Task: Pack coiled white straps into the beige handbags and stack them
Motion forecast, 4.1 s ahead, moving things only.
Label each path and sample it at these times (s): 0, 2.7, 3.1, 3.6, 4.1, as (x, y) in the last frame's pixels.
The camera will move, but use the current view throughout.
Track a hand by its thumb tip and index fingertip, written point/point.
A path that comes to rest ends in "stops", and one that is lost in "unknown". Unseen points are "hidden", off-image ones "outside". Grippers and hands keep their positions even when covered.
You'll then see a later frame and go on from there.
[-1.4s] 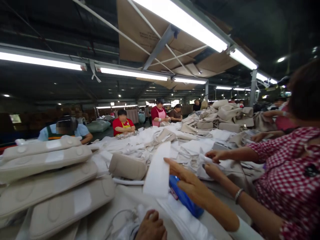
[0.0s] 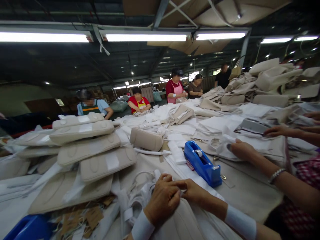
beige handbag with coiled straps: (179, 225) (187, 220) (181, 234) outside outside
left hand: (178, 193)/(175, 201) (184, 197)/(186, 204) (185, 199)/(186, 203) (182, 197)/(181, 196) (190, 206)/(186, 205)
right hand: (177, 199)/(167, 190) (194, 220)/(199, 218) (191, 215)/(192, 217) unknown

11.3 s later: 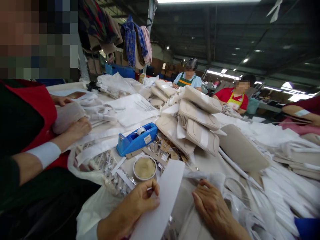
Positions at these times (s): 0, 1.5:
beige handbag with coiled straps: (194, 225) (185, 182)
white foam wrapping strip: (162, 200) (205, 191)
left hand: (160, 203)/(157, 197) (194, 209)/(196, 205)
right hand: (194, 195)/(199, 208) (202, 201)/(193, 198)

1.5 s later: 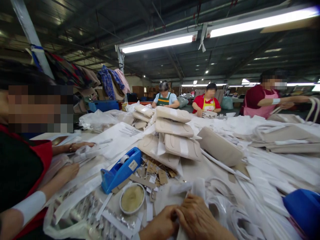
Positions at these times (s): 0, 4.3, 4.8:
beige handbag with coiled straps: (169, 200) hidden outside
right hand: (185, 215)/(179, 216) (231, 166)/(220, 162) outside

